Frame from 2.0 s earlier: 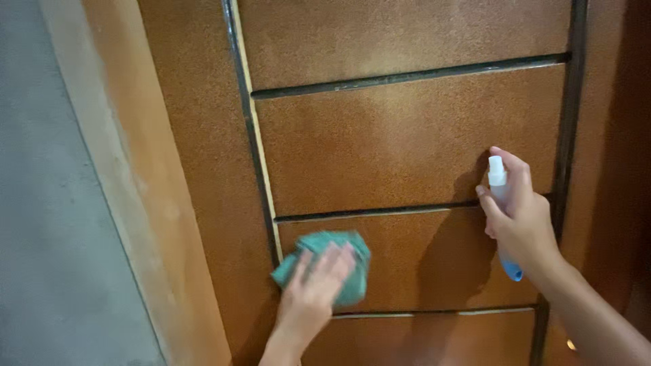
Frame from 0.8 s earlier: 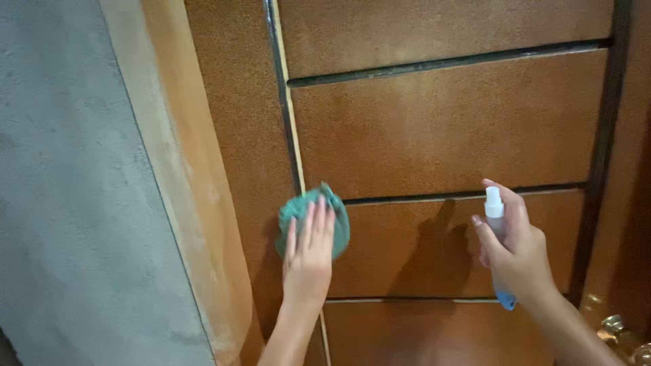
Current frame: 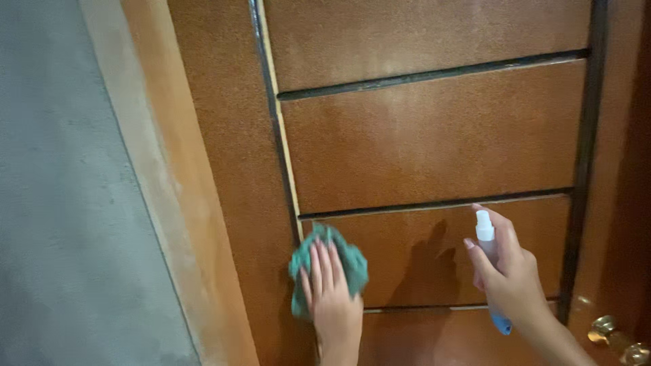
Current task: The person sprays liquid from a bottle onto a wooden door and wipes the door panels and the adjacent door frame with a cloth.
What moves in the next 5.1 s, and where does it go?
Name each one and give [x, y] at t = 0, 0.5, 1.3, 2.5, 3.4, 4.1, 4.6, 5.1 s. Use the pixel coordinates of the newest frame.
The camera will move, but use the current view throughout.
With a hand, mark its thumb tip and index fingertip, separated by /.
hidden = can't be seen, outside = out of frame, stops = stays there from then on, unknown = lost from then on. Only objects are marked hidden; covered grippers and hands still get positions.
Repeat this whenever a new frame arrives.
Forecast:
green cleaning cloth: [328, 270] [399, 312] [446, 284] [536, 268] [583, 275] [455, 302] [348, 225] [326, 299]
white spray bottle with blue base: [492, 272] [557, 290] [591, 299] outside outside [637, 324] [535, 315] [460, 314]
left hand: [352, 289]/[329, 246] [422, 334]/[431, 297] [459, 306]/[482, 272] [552, 284]/[578, 257] [606, 295]/[634, 269] [463, 325]/[489, 309] [350, 239]/[378, 208] [335, 319]/[332, 282]
right hand: [466, 243]/[479, 211] [528, 256]/[538, 223] [561, 264]/[570, 235] outside outside [586, 286]/[586, 253] [489, 284]/[484, 249] [439, 291]/[435, 267]

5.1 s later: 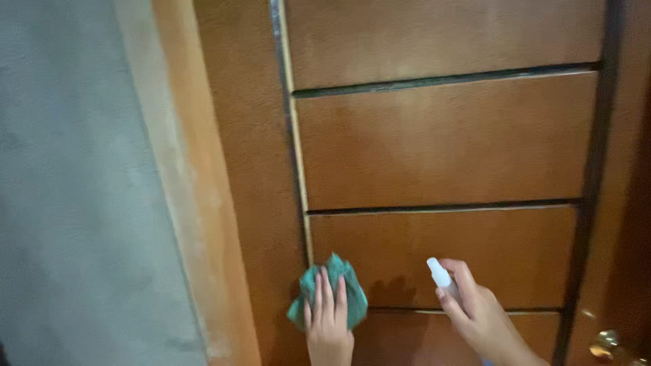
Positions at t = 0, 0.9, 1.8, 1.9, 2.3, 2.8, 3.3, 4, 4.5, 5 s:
green cleaning cloth: [330, 293] [280, 313] [290, 279] [277, 240] [257, 116] [258, 196] [240, 139] [246, 92] [270, 186] [328, 185]
white spray bottle with blue base: [461, 313] [407, 305] [422, 274] [422, 274] [415, 265] [377, 171] [397, 155] stops
left hand: [338, 313]/[337, 276] [299, 333]/[280, 284] [297, 294]/[303, 261] [289, 256]/[287, 221] [266, 130]/[269, 86] [263, 212]/[268, 172] [249, 149]/[237, 105] [290, 107]/[267, 63] [291, 194]/[300, 172] [352, 199]/[358, 180]
right hand: [441, 290]/[438, 267] [396, 287]/[394, 266] [409, 259]/[418, 234] [411, 259]/[420, 236] [404, 250]/[412, 229] [365, 145]/[372, 122] [390, 118]/[389, 103] [391, 118]/[387, 106] [390, 120]/[385, 106] [385, 118]/[381, 88]

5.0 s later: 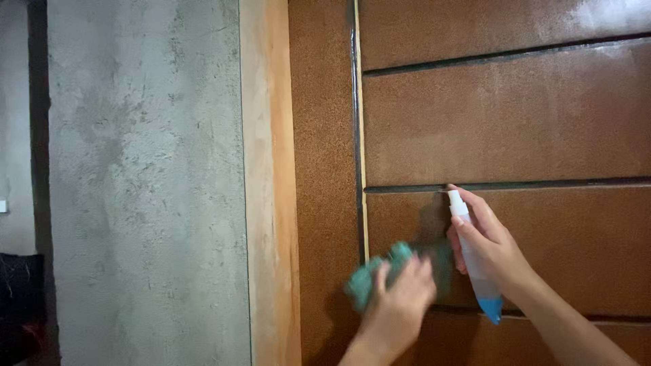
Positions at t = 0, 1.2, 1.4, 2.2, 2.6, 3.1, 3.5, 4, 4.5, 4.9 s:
green cleaning cloth: [397, 277] [393, 219] [447, 217] [378, 216] [480, 212] [518, 210] [613, 205] [602, 205] [498, 216] [487, 216]
white spray bottle with blue base: [474, 256] [603, 249] [606, 247] [615, 252] outside outside outside outside outside outside
left hand: [422, 295]/[428, 274] [424, 201]/[408, 187] [490, 195]/[476, 183] [414, 198]/[402, 189] [527, 199]/[518, 187] [583, 196]/[574, 182] outside outside [556, 235]/[534, 187] [530, 236]/[524, 195]
right hand: [458, 220]/[451, 191] [591, 203]/[581, 181] [592, 203]/[582, 179] [606, 207]/[593, 187] outside/[646, 181] outside outside outside outside [645, 198]/outside

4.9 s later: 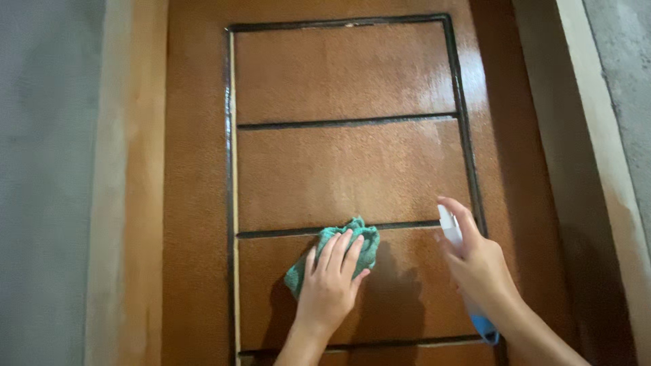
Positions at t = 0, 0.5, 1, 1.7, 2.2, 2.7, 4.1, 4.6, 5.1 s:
green cleaning cloth: [334, 257] [284, 217] [239, 212] [220, 186] [257, 181] [246, 193] [272, 156] [301, 186] [319, 197]
white spray bottle with blue base: [467, 274] [427, 248] [369, 239] [359, 197] [437, 210] [464, 213] [461, 214] [465, 201] [467, 204]
left hand: [368, 273]/[359, 238] [314, 216]/[295, 190] [256, 208]/[233, 187] [234, 180]/[210, 160] [272, 175]/[250, 157] [273, 179]/[254, 160] [304, 155]/[296, 131] [305, 194]/[335, 177] [335, 196]/[358, 183]
right hand: [435, 238]/[443, 201] [403, 216]/[401, 182] [344, 204]/[350, 171] [340, 169]/[341, 133] [412, 177]/[411, 142] [440, 189]/[455, 147] [440, 182]/[444, 156] [438, 174]/[443, 147] [443, 173]/[444, 147]

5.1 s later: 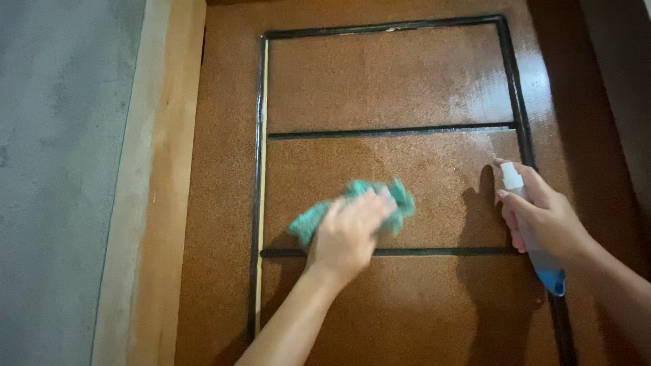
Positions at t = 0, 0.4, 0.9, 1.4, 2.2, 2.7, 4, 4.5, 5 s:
green cleaning cloth: [353, 213] [322, 170] [362, 219] [363, 168] [380, 162] [372, 170] [472, 222] [451, 149] [488, 212]
white spray bottle with blue base: [533, 229] [534, 228] [538, 230] [536, 228] [542, 229] [541, 228] [593, 215] stops
left hand: [371, 213]/[399, 199] [350, 182]/[363, 154] [364, 231]/[400, 218] [394, 183]/[399, 172] [418, 169]/[418, 143] [404, 188]/[418, 165] [483, 233]/[522, 224] [470, 161]/[496, 132] [517, 231]/[537, 218]
right hand: [502, 191]/[501, 160] [500, 190]/[501, 162] [503, 192]/[499, 164] [505, 192]/[498, 163] [511, 194]/[500, 164] [512, 195]/[504, 164] [570, 174]/[559, 188] [576, 173]/[559, 188] [578, 172]/[562, 189]

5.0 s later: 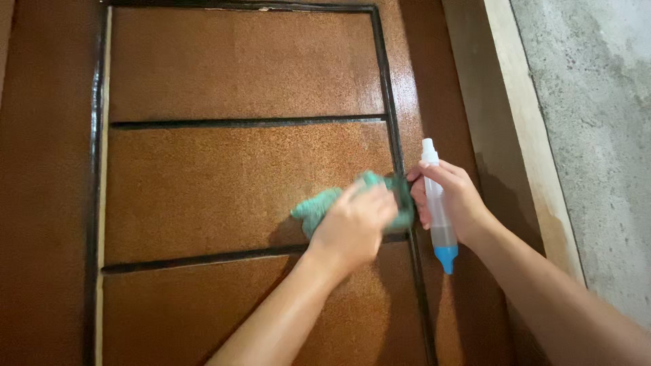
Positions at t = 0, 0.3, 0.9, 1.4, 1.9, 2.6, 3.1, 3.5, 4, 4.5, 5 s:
green cleaning cloth: [354, 205] [343, 205] [360, 220] [365, 218] [397, 148] [406, 148] [438, 238] [415, 123] [447, 235] [396, 134] [331, 174]
white spray bottle with blue base: [437, 205] [439, 208] [463, 219] [513, 210] [539, 196] [554, 190] [556, 191] [563, 190] [565, 193] [561, 193] [475, 212]
left hand: [378, 223]/[395, 210] [358, 213]/[384, 213] [381, 235]/[398, 213] [393, 225]/[403, 204] [420, 163]/[434, 132] [431, 149]/[447, 129] [454, 262]/[482, 257] [439, 126]/[449, 115] [473, 262]/[492, 224] [408, 139]/[435, 114] [350, 177]/[375, 159]
right hand: [424, 164]/[415, 180] [424, 165]/[415, 182] [426, 186]/[428, 199] [460, 181]/[474, 194] [514, 153]/[510, 180] [527, 143]/[526, 166] [531, 144]/[530, 167] [532, 147]/[531, 170] [537, 148]/[536, 171] [534, 147]/[530, 167] [432, 169]/[441, 182]

